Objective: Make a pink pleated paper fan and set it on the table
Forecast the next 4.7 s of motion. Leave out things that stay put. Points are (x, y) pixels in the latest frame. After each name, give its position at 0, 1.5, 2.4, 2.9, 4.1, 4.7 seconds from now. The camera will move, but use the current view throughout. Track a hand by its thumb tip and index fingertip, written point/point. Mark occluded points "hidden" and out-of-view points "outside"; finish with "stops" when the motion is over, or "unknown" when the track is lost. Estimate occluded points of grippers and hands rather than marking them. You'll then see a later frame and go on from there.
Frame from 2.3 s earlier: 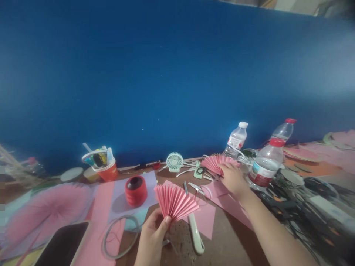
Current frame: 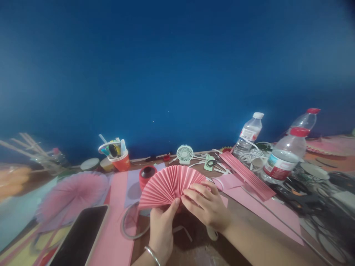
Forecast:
small pink pleated paper fan section: (161, 189) (156, 185) (172, 185) (172, 186) (157, 185) (153, 187)
large pink pleated paper fan section: (191, 181) (192, 198) (209, 216) (208, 216) (193, 185) (188, 193)
left hand: (178, 200)/(178, 197) (171, 195)/(170, 196) (183, 202)/(183, 201) (184, 204)/(183, 202) (170, 197)/(167, 202) (167, 196)/(166, 193)
right hand: (188, 202)/(183, 200) (202, 185)/(192, 191) (202, 177)/(197, 174) (206, 181)/(200, 177) (204, 197)/(198, 206) (199, 208)/(197, 212)

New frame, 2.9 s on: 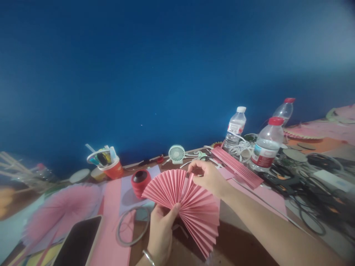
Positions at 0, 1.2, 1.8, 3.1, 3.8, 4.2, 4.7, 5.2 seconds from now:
small pink pleated paper fan section: (165, 188) (150, 189) (146, 191) (159, 188) (164, 188) (164, 188) (166, 188) (163, 185)
large pink pleated paper fan section: (200, 212) (183, 183) (180, 192) (193, 210) (197, 212) (197, 213) (199, 216) (197, 212)
left hand: (178, 204)/(178, 202) (163, 199)/(161, 204) (160, 198)/(159, 195) (173, 201)/(171, 199) (175, 203)/(174, 204) (175, 203)/(174, 201) (177, 203)/(176, 200) (171, 201)/(172, 206)
right hand: (196, 178)/(190, 175) (194, 194)/(189, 203) (191, 206)/(190, 210) (190, 179)/(189, 175) (188, 178)/(192, 177) (187, 181)/(190, 178) (188, 177)/(189, 175) (192, 174)/(191, 169)

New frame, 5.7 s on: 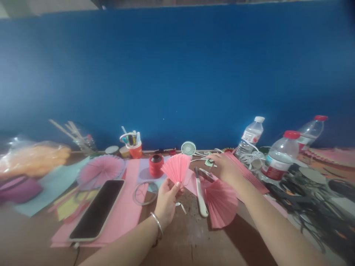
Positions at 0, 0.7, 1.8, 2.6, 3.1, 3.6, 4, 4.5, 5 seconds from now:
small pink pleated paper fan section: (177, 168) (182, 198) (164, 205) (164, 205) (164, 205) (164, 205) (164, 205) (166, 196) (167, 194)
thin roll of double-sided tape: (146, 192) (146, 195) (159, 191) (162, 214) (157, 212) (157, 210) (117, 189) (133, 198) (133, 198)
strip of white double-sided tape: hidden hidden hidden (174, 195) (178, 224) hidden hidden hidden hidden
left hand: (180, 182)/(178, 182) (147, 204)/(148, 204) (156, 210)/(159, 213) (157, 206)/(162, 217) (156, 218)/(160, 224) (158, 215)/(160, 222) (122, 190)/(125, 196) (159, 217)/(164, 216) (155, 204)/(154, 211)
right hand: (208, 170)/(205, 161) (185, 190)/(184, 181) (179, 204)/(174, 195) (199, 169)/(201, 173) (174, 210)/(171, 217) (171, 214)/(169, 220) (191, 195)/(185, 199) (179, 209)/(174, 200) (184, 200)/(176, 193)

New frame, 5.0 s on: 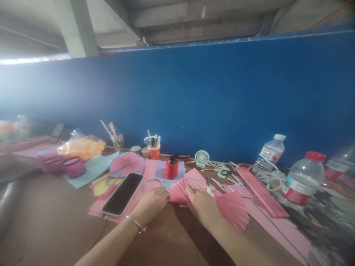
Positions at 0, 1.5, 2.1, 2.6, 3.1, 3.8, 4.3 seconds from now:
small pink pleated paper fan section: (179, 192) (197, 185) (208, 181) (206, 178) (204, 188) hidden hidden
strip of white double-sided tape: hidden (214, 167) (225, 208) (222, 207) (217, 205) (211, 203) (208, 179)
left hand: (169, 198)/(167, 204) (198, 167)/(204, 164) (209, 184)/(209, 178) (209, 184)/(210, 181) (205, 183)/(211, 186) (203, 179)/(208, 183) (199, 178)/(205, 179)
right hand: (194, 202)/(188, 194) (223, 169)/(222, 169) (211, 176)/(216, 186) (210, 178)/(215, 188) (206, 180)/(212, 189) (205, 179)/(207, 185) (204, 177)/(214, 186)

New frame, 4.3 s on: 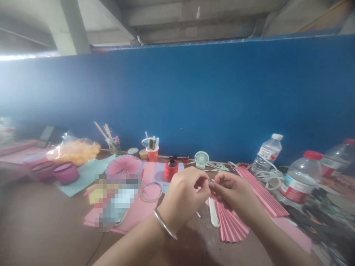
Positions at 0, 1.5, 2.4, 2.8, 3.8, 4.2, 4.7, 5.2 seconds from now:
small pink pleated paper fan section: hidden (210, 172) (198, 169) (199, 169) (211, 199) (218, 200) (220, 182) (220, 179)
strip of white double-sided tape: (212, 183) (208, 176) (197, 169) (198, 169) hidden hidden hidden hidden
left hand: (204, 182)/(210, 183) (201, 171)/(204, 172) (184, 157)/(184, 155) (185, 159)/(185, 155) (209, 179)/(214, 178) (217, 189)/(217, 185) (208, 183)/(216, 177) (209, 189)/(220, 183)
right hand: (209, 181)/(219, 190) (214, 178)/(214, 186) (213, 178)/(215, 187) (213, 177)/(222, 187) (208, 188)/(207, 195) (213, 185)/(218, 189) (226, 188)/(218, 185) (227, 190)/(220, 192)

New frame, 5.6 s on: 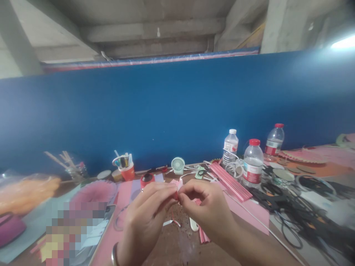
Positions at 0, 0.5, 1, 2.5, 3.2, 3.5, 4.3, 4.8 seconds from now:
small pink pleated paper fan section: (176, 188) (176, 188) (176, 192) (176, 192) (175, 191) (173, 190) (171, 182) (173, 194)
left hand: (171, 201)/(177, 194) (170, 200)/(176, 194) (171, 197)/(177, 193) (173, 202)/(179, 197) (169, 201)/(172, 193) (168, 198)/(170, 190) (170, 199)/(174, 193) (168, 201)/(174, 197)
right hand: (183, 197)/(177, 203) (182, 195)/(177, 200) (182, 195)/(180, 201) (180, 194)/(184, 202) (179, 190)/(182, 199) (176, 196)/(177, 195) (178, 194)/(176, 198) (180, 200)/(178, 207)

